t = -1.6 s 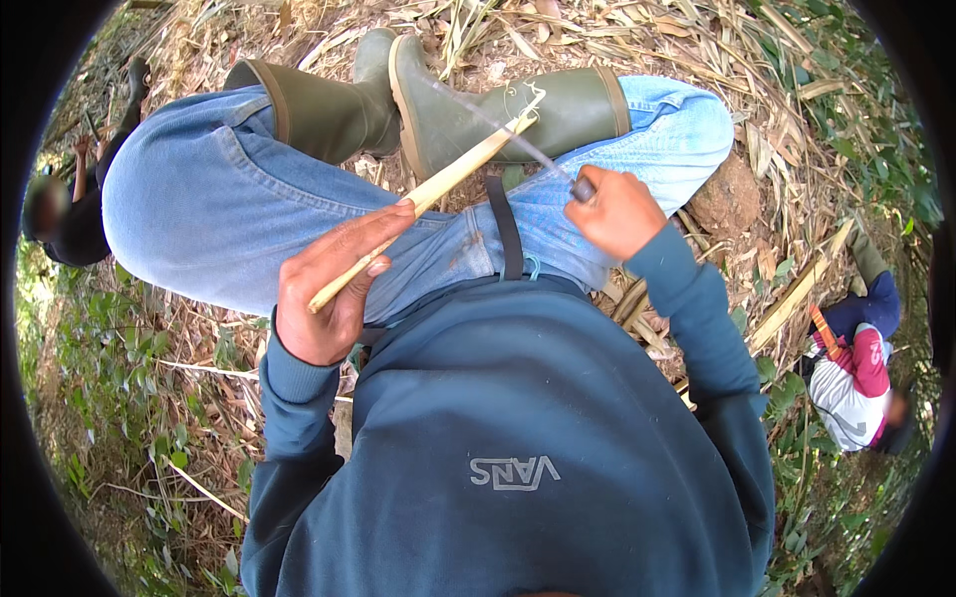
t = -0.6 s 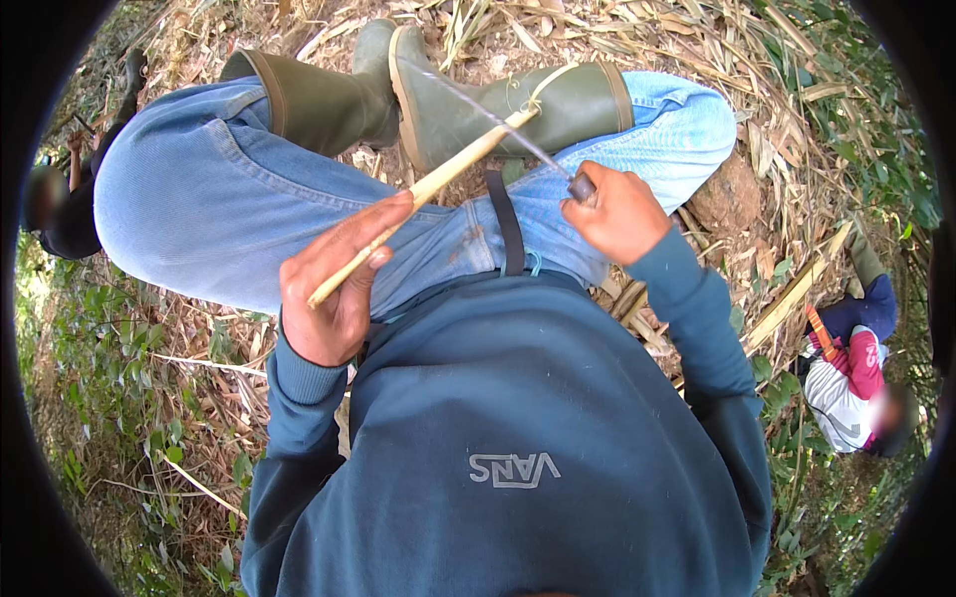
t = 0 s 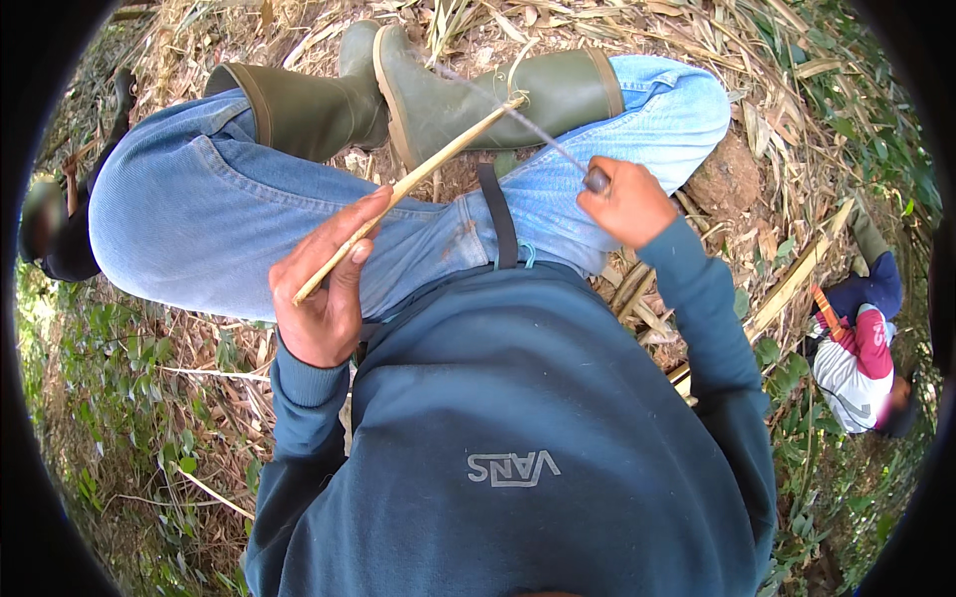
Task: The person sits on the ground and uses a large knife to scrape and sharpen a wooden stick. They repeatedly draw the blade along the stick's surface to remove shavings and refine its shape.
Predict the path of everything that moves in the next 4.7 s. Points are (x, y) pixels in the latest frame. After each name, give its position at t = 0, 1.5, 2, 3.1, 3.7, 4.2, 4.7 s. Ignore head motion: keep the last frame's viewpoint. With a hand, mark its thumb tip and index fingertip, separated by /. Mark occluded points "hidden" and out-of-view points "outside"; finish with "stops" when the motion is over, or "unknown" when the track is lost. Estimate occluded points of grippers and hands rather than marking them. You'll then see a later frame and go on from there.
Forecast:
flat pale wooden stick: (400, 190) (406, 185) (400, 188) (409, 202) (409, 203) (407, 200) (413, 206)
large knife with wooden handle: (535, 130) (512, 118) (510, 123) (515, 144) (531, 120) (456, 183) (440, 213)
left hand: (365, 233)/(373, 195) (359, 243)/(358, 205) (353, 236)/(359, 199) (381, 266)/(388, 235) (385, 267)/(392, 239) (391, 270)/(388, 253) (398, 270)/(394, 253)
right hand: (587, 192)/(602, 189) (565, 191)/(582, 188) (569, 190)/(586, 191) (575, 215)/(592, 209) (575, 187)/(591, 186) (546, 246)/(556, 235) (546, 262)/(556, 246)

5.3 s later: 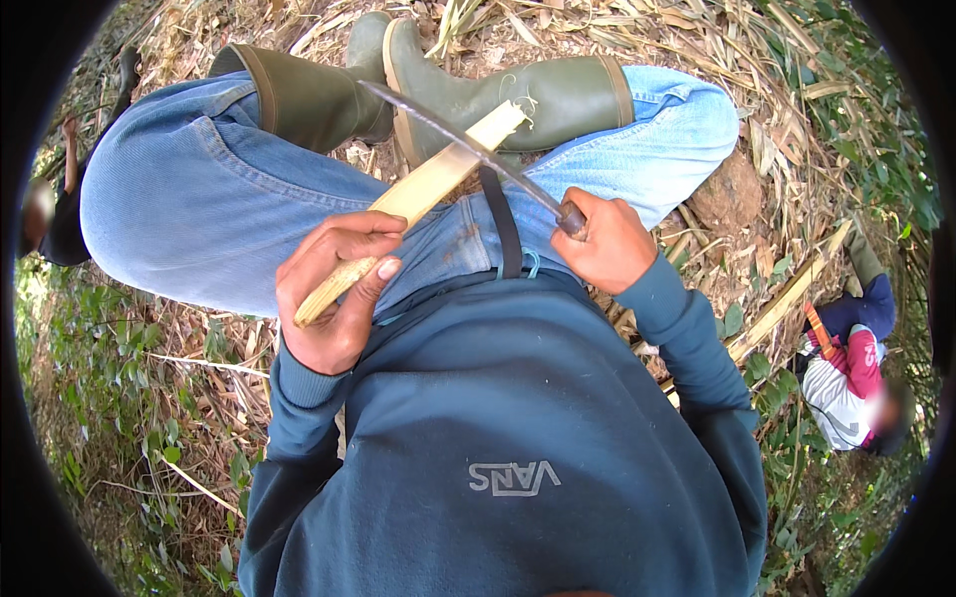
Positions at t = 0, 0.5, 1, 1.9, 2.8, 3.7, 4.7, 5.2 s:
flat pale wooden stick: (414, 194) (414, 193) (396, 188) (394, 185) (390, 192) (401, 191) (396, 207) (403, 204)
large knife with wooden handle: (487, 158) (529, 136) (526, 136) (556, 140) (506, 151) (458, 173) (519, 151) (511, 162)
left hand: (394, 259)/(392, 247) (388, 252)/(386, 239) (373, 235)/(370, 219) (357, 212)/(359, 188) (358, 219)/(356, 187) (369, 228)/(368, 191) (393, 254)/(395, 221) (397, 255)/(397, 223)
right hand: (559, 228)/(575, 225) (564, 198)/(580, 198) (565, 193)/(585, 195) (571, 194)/(591, 198) (547, 223)/(569, 219) (540, 254)/(556, 244) (568, 230)/(586, 231) (568, 245)/(586, 243)

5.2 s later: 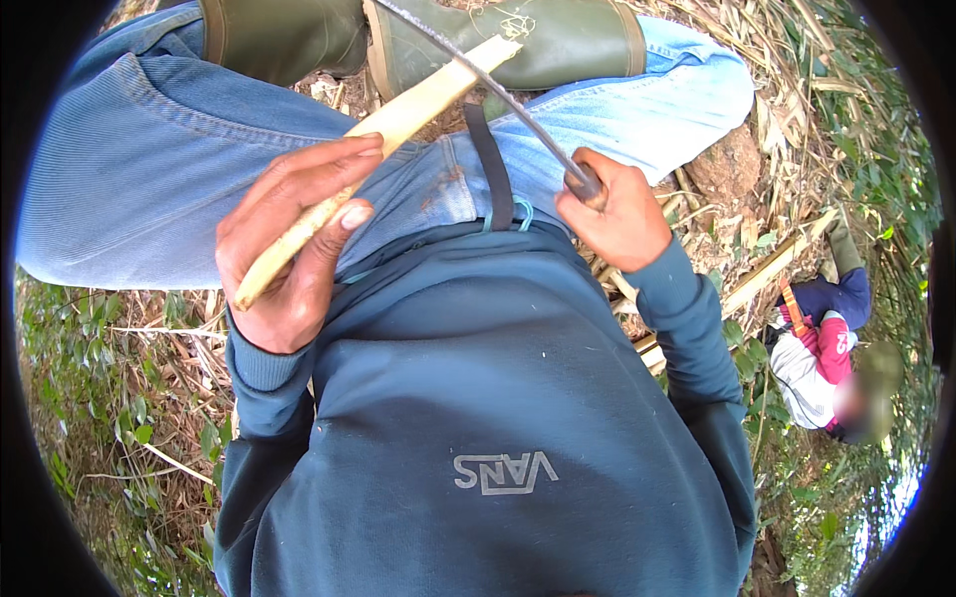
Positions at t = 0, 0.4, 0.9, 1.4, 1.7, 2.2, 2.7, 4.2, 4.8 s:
flat pale wooden stick: (379, 139) (371, 138) (367, 124) (372, 109) (364, 104) (362, 106) (359, 104) (366, 129) (376, 139)
large knife with wooden handle: (505, 99) (544, 74) (534, 73) (509, 68) (505, 69) (500, 66) (555, 66) (358, 142) (396, 107)
left hand: (369, 203)/(369, 163) (361, 190)/(361, 146) (325, 169)/(330, 126) (311, 157)/(315, 116) (285, 141)/(294, 109) (297, 138)/(303, 106) (280, 132)/(297, 103) (315, 191)/(296, 142) (326, 199)/(308, 149)
right hand: (563, 196)/(582, 196) (572, 147)/(589, 152) (557, 150)/(573, 152) (548, 153)/(568, 157) (537, 157)/(561, 155) (551, 160)/(574, 162) (543, 112)/(561, 127) (507, 231)/(526, 223) (511, 217)/(530, 211)

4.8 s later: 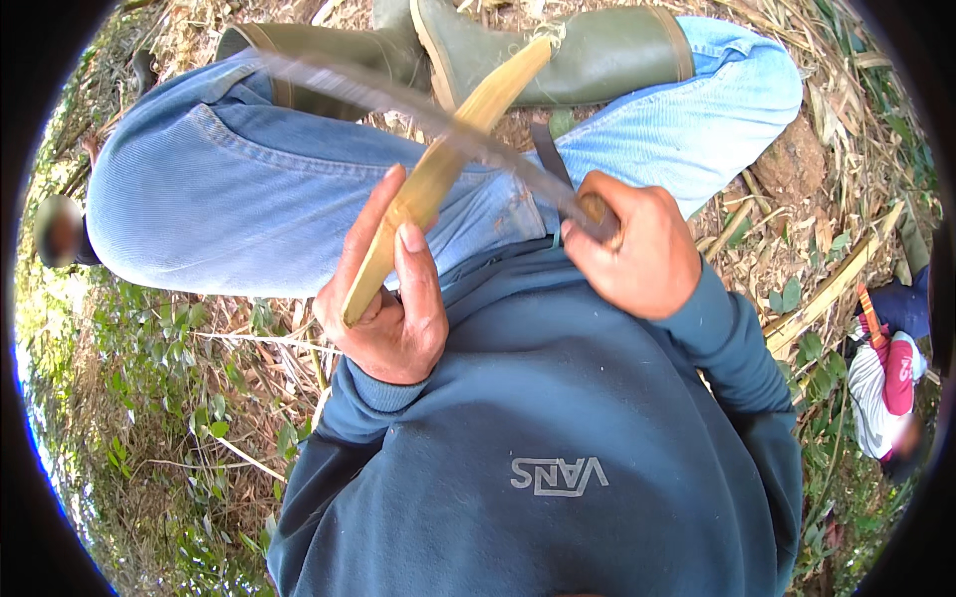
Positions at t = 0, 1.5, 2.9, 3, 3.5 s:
flat pale wooden stick: (441, 164) (456, 169) (441, 159) (432, 162) (407, 142)
large knife with wooden handle: (459, 133) (462, 118) (548, 65) (531, 70) (583, 67)
left hand: (400, 219)/(381, 176) (414, 236)/(393, 189) (391, 227)/(369, 183) (385, 224)/(359, 181) (347, 229)/(299, 173)
right hand: (577, 229)/(594, 223) (580, 211)/(593, 201) (592, 132)/(610, 136) (594, 143)/(612, 145) (598, 111)/(611, 110)

